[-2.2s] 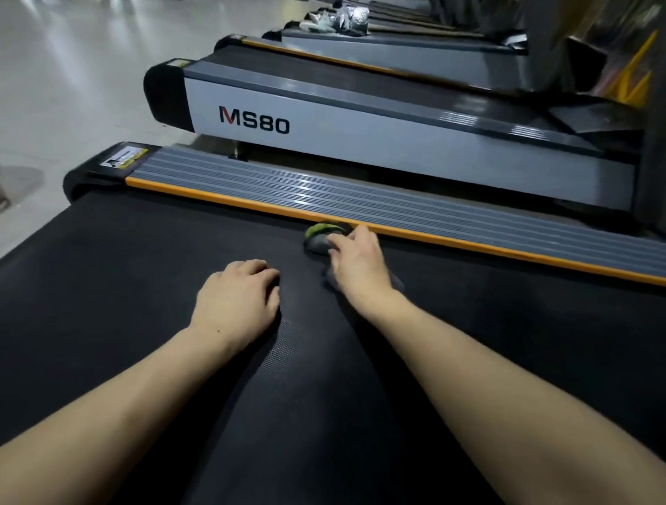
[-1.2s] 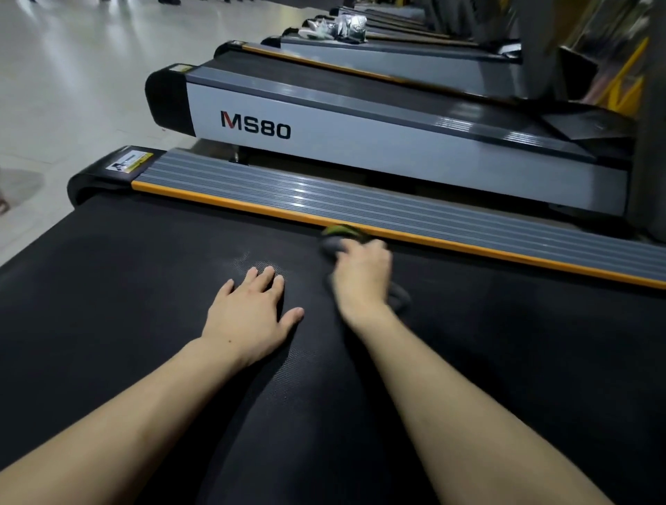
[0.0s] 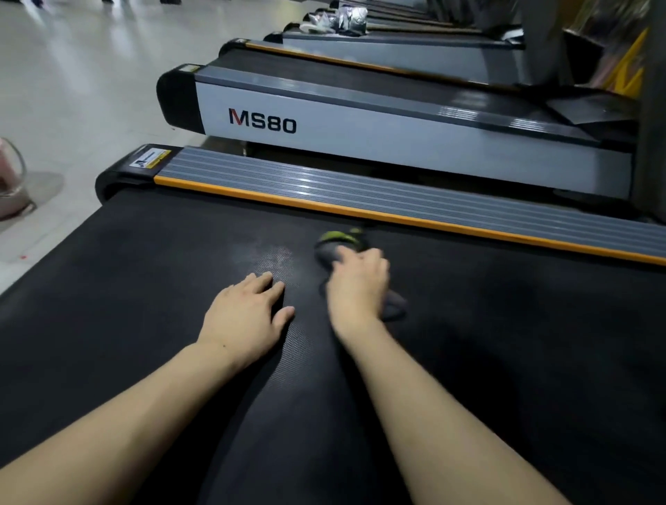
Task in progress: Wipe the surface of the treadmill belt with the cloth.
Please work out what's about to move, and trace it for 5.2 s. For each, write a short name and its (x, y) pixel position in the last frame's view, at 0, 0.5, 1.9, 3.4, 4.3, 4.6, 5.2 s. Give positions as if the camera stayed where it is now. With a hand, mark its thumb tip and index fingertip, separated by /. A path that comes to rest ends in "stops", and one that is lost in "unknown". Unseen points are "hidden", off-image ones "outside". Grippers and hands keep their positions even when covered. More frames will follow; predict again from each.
grey and green cloth: (348, 264) (435, 279) (331, 303) (413, 331) (351, 377) (363, 262) (338, 242)
left hand: (295, 305)/(279, 294) (288, 306)/(282, 280) (271, 332)/(270, 315) (316, 360)/(314, 337) (248, 353)/(262, 328) (241, 354)/(252, 326) (247, 325)/(244, 302)
right hand: (343, 262)/(345, 257) (422, 281)/(426, 272) (322, 300)/(336, 288) (416, 330)/(418, 307) (357, 380)/(358, 349) (358, 261)/(367, 250) (332, 236)/(340, 230)

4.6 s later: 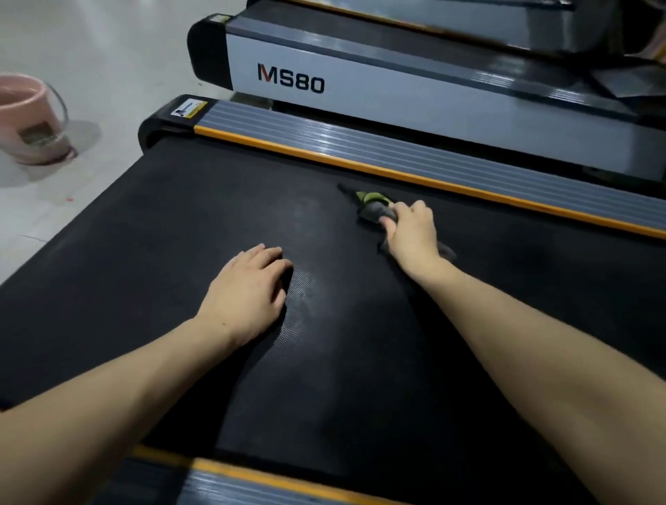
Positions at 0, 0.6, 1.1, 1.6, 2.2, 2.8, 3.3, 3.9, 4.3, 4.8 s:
grey and green cloth: (387, 219) (364, 199) (344, 210) (319, 314) (316, 375) (347, 380) (377, 387) (386, 373) (399, 304) (458, 296)
left hand: (277, 287)/(286, 265) (283, 263)/(278, 245) (278, 245)/(279, 233) (270, 249)/(271, 231) (238, 346)/(247, 314) (294, 378)/(297, 339) (325, 390)/(331, 352) (327, 390)/(333, 353) (327, 391)/(333, 357) (335, 389)/(333, 361)
right hand: (383, 216)/(393, 207) (360, 193)/(367, 188) (344, 209)/(345, 197) (328, 318)/(321, 294) (317, 384)/(314, 354) (351, 384)/(345, 354) (382, 395)/(376, 360) (391, 377)/(385, 346) (401, 311)/(404, 289) (453, 300)/(459, 283)

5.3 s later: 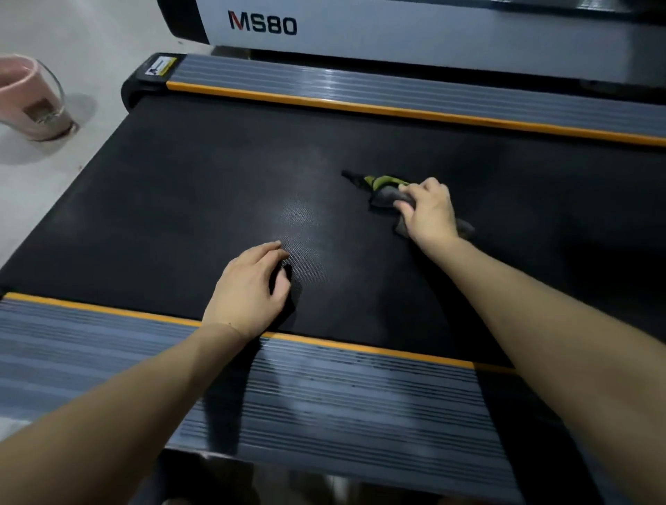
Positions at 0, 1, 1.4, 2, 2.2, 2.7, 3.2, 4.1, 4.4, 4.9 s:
grey and green cloth: (398, 200) (279, 294) (281, 294) (264, 298) (225, 286) (237, 261) (259, 129) (239, 111) (198, 149) (173, 140)
left hand: (281, 272)/(283, 258) (181, 295)/(191, 278) (181, 287)/(187, 274) (183, 281)/(187, 267) (180, 281)/(185, 269) (188, 235)/(195, 220) (187, 161)/(193, 152) (144, 151)/(150, 150) (125, 151)/(132, 156) (117, 151)/(125, 148)
right hand: (398, 199)/(404, 190) (280, 299)/(273, 280) (280, 303)/(277, 285) (266, 306)/(257, 290) (216, 292)/(210, 275) (235, 258)/(236, 247) (259, 130)/(266, 126) (236, 105)/(243, 103) (198, 150)/(200, 141) (174, 141)/(172, 134)

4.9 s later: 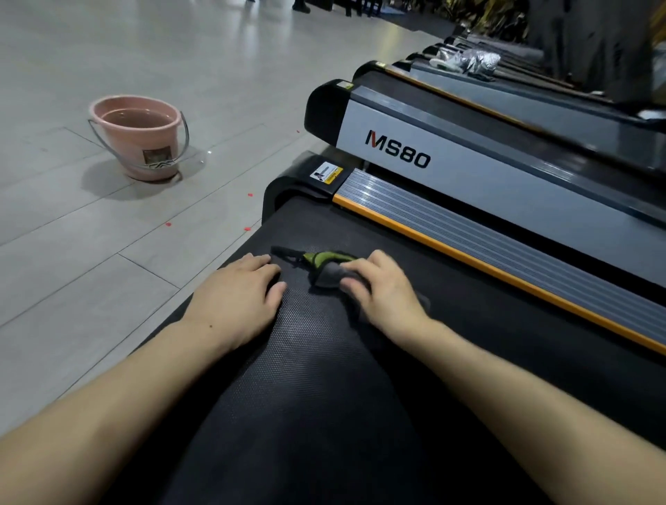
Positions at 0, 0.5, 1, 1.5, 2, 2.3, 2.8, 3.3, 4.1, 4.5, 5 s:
grey and green cloth: (343, 278) (321, 242) (314, 212) (320, 234) (350, 264) (362, 305) (405, 305) (427, 291) (345, 385) (309, 387) (294, 347)
left hand: (282, 278)/(281, 268) (262, 285)/(254, 261) (268, 289)/(255, 257) (261, 289)/(252, 274) (273, 305)/(268, 279) (300, 324)/(297, 296) (319, 342)/(316, 317) (327, 358)/(325, 331) (274, 380)/(274, 348) (253, 351)/(253, 321) (223, 346)/(220, 321)
right hand: (346, 281)/(345, 269) (325, 242)/(325, 236) (314, 213)/(312, 211) (324, 238)/(322, 227) (361, 268)/(358, 254) (366, 314)/(366, 299) (407, 312)/(410, 301) (427, 296)/(430, 288) (356, 398)/(357, 375) (312, 400)/(315, 380) (296, 360)/(300, 345)

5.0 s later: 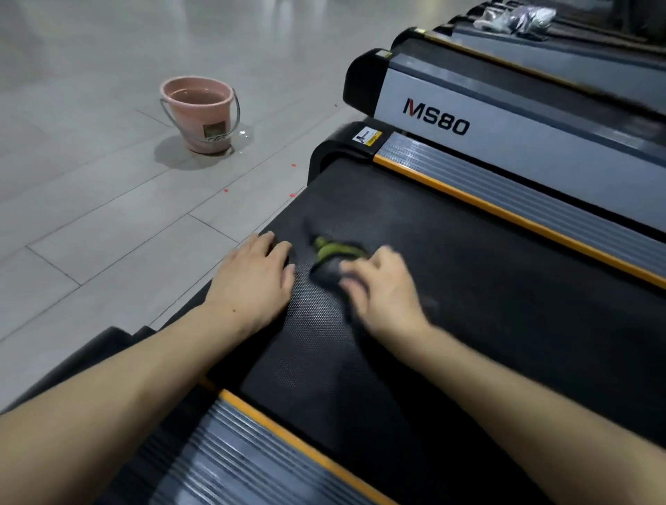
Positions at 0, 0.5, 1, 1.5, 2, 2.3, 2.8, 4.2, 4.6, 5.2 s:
grey and green cloth: (343, 269) (331, 236) (331, 207) (339, 188) (352, 212) (274, 326) (346, 356) (441, 274) (412, 452) (348, 433)
left hand: (290, 263)/(284, 248) (278, 244)/(275, 238) (266, 229)/(263, 220) (266, 234)/(263, 220) (261, 257)/(259, 240) (238, 276)/(234, 265) (301, 335)/(301, 307) (300, 338)/(302, 317) (290, 347)/(299, 322) (158, 343)/(172, 320)
right hand: (346, 278)/(348, 269) (334, 243)/(336, 235) (327, 214)/(327, 206) (337, 191)/(338, 185) (351, 214)/(353, 209) (282, 342)/(276, 324) (356, 374)/(353, 354) (448, 279)/(450, 272) (441, 479)/(427, 453) (366, 455)/(356, 437)

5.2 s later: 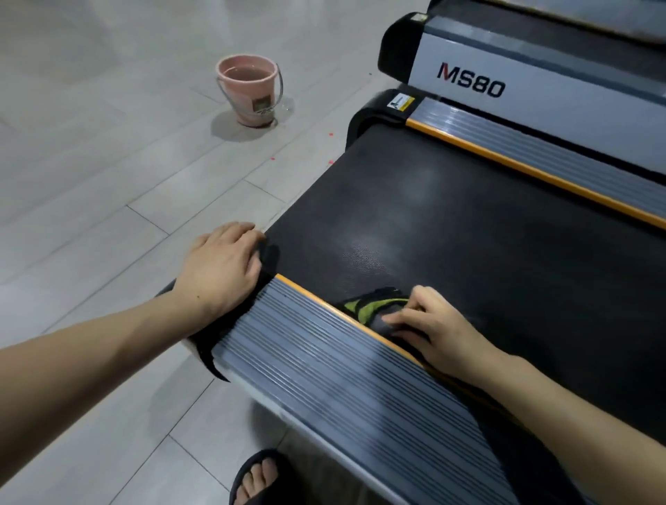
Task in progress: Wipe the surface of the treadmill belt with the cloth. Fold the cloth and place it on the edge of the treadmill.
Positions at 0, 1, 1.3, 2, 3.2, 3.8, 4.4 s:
grey and green cloth: (383, 315) (316, 201) (294, 223) (330, 176) (389, 216) (453, 354) outside
left hand: (254, 252)/(259, 241) (236, 236)/(242, 230) (245, 236)/(248, 230) (243, 230)/(245, 221) (314, 245)/(312, 234) (393, 274)/(385, 254) outside
right hand: (396, 328)/(389, 319) (319, 203)/(318, 200) (299, 222)/(297, 215) (333, 178)/(331, 175) (394, 220)/(395, 217) (470, 353)/(475, 308) outside

